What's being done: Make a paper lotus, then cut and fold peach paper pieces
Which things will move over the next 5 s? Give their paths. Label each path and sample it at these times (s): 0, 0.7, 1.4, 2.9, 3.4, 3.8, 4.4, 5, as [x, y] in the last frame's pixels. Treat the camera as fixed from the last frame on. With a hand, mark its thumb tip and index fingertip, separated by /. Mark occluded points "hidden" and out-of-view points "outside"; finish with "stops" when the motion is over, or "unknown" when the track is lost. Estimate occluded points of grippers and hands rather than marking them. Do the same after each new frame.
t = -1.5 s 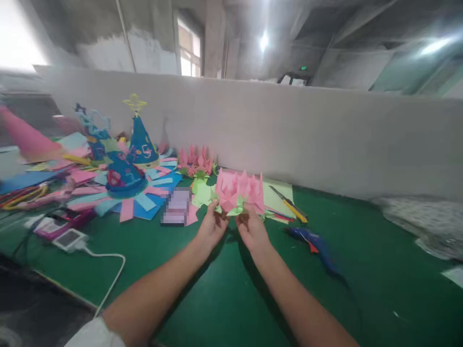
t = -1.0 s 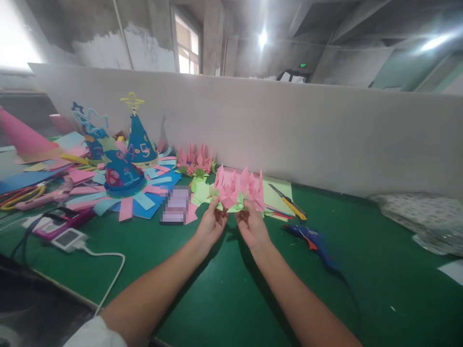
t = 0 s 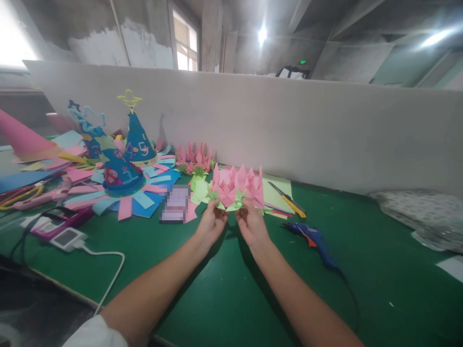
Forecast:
left hand: [221, 199]/[221, 193] [211, 195]/[218, 193] [211, 196]/[214, 193] [239, 210]/[235, 206] [233, 204]/[231, 208] [233, 203]/[232, 209] [219, 190]/[219, 202] [229, 200]/[222, 203]
right hand: [241, 197]/[244, 200] [239, 199]/[242, 201] [237, 200]/[239, 200] [238, 195]/[239, 198] [234, 200]/[237, 199] [234, 201]/[238, 198] [252, 196]/[241, 202] [238, 205]/[240, 212]

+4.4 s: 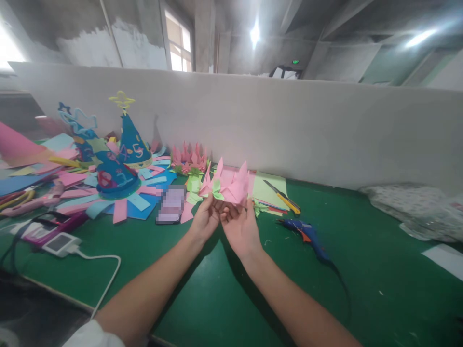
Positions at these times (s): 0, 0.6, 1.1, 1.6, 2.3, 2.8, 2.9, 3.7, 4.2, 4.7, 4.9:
blue hot glue gun: [305, 231] [305, 231] [305, 231] [300, 218] [270, 217] [261, 224] [264, 222] [266, 222] [265, 222] stops
left hand: [214, 190]/[215, 201] [225, 199]/[218, 202] [226, 201]/[215, 204] [230, 204]/[219, 207] [235, 207]/[225, 206] [237, 208]/[227, 204] [238, 209]/[228, 203] [237, 209]/[225, 206] [236, 207]/[225, 204] [237, 208]/[228, 202] [238, 210]/[229, 203]
right hand: [247, 195]/[236, 200] [234, 203]/[236, 210] [309, 235]/[321, 240] [299, 232]/[307, 229] [265, 227]/[265, 235] [256, 231]/[256, 232] stops

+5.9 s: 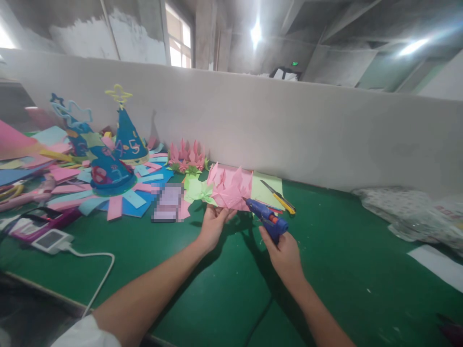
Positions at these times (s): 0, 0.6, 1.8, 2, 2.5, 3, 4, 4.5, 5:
blue hot glue gun: [270, 220] [322, 215] [315, 213] stops
folded green paper leaf: hidden [253, 206] [253, 206] [252, 205] [253, 206] [261, 187] [226, 202] stops
right hand: [263, 227]/[263, 234] [315, 218]/[316, 230] [258, 206]/[254, 204] [252, 207]/[254, 204] [263, 213]/[259, 211] [264, 194]/[262, 191] [231, 208]/[227, 205] stops

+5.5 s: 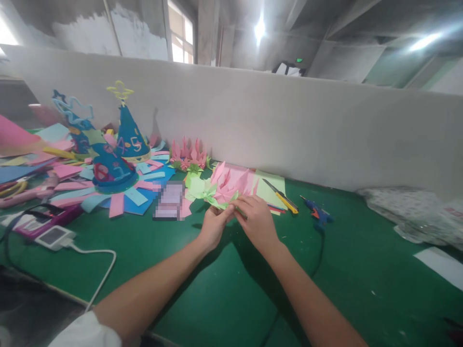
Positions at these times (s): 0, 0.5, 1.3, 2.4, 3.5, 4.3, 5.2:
pink paper lotus with green leaves: [231, 185] [229, 191] [231, 198] [237, 184] [240, 172] [237, 172] [234, 180]
folded green paper leaf: [230, 201] [236, 206] [234, 207] [250, 198] [249, 183] hidden hidden
pink paper sheet: [242, 171] [242, 171] [242, 171] [242, 171] [242, 171] [233, 180] [223, 184]
left hand: [235, 205]/[233, 201] [233, 203]/[233, 201] [239, 210]/[236, 207] [225, 190]/[225, 194] [220, 172]/[221, 173] [234, 205]/[237, 203] [207, 180]/[219, 183]
right hand: [234, 209]/[229, 207] [248, 203]/[244, 203] [237, 207]/[238, 207] [253, 194]/[253, 192] unknown

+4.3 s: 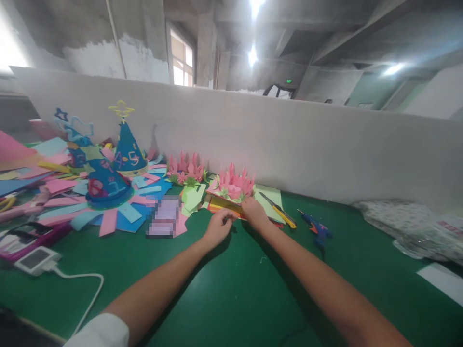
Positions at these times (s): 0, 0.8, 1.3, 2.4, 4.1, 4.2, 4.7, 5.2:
pink paper lotus with green leaves: [234, 186] [230, 194] [226, 196] [228, 184] stops
pink paper sheet: [229, 197] [219, 203] [228, 250] [235, 279] [232, 257] [236, 257] [237, 240] [235, 243]
left hand: [231, 221]/[234, 218] [203, 194]/[216, 197] [211, 190]/[220, 198] [222, 215]/[217, 205] unknown
right hand: [244, 207]/[241, 211] [234, 226]/[227, 226] [251, 258]/[247, 270] [265, 256]/[255, 262] [261, 236]/[267, 243] [262, 234]/[268, 239] [261, 234]/[253, 239] [245, 234]/[253, 220]

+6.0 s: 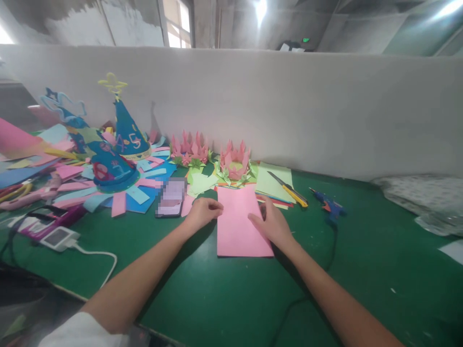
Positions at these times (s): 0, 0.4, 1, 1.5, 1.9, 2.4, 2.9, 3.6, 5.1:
pink paper sheet: [242, 221] [240, 224] [239, 225] [239, 224] [239, 224] [237, 224] [234, 225] stops
left hand: [223, 213]/[222, 210] [218, 215]/[222, 214] [220, 214]/[220, 215] [219, 214]/[220, 215] [218, 214]/[220, 216] [215, 215]/[218, 219] [210, 214]/[215, 217] [224, 216]/[232, 220] [250, 228]/[243, 217]
right hand: [251, 215]/[256, 198] [250, 217]/[243, 209] [245, 221]/[239, 209] [246, 221]/[238, 209] [245, 221]/[238, 210] [247, 219]/[240, 212] [246, 221]/[240, 213] [251, 226]/[248, 218] [251, 231]/[242, 197]

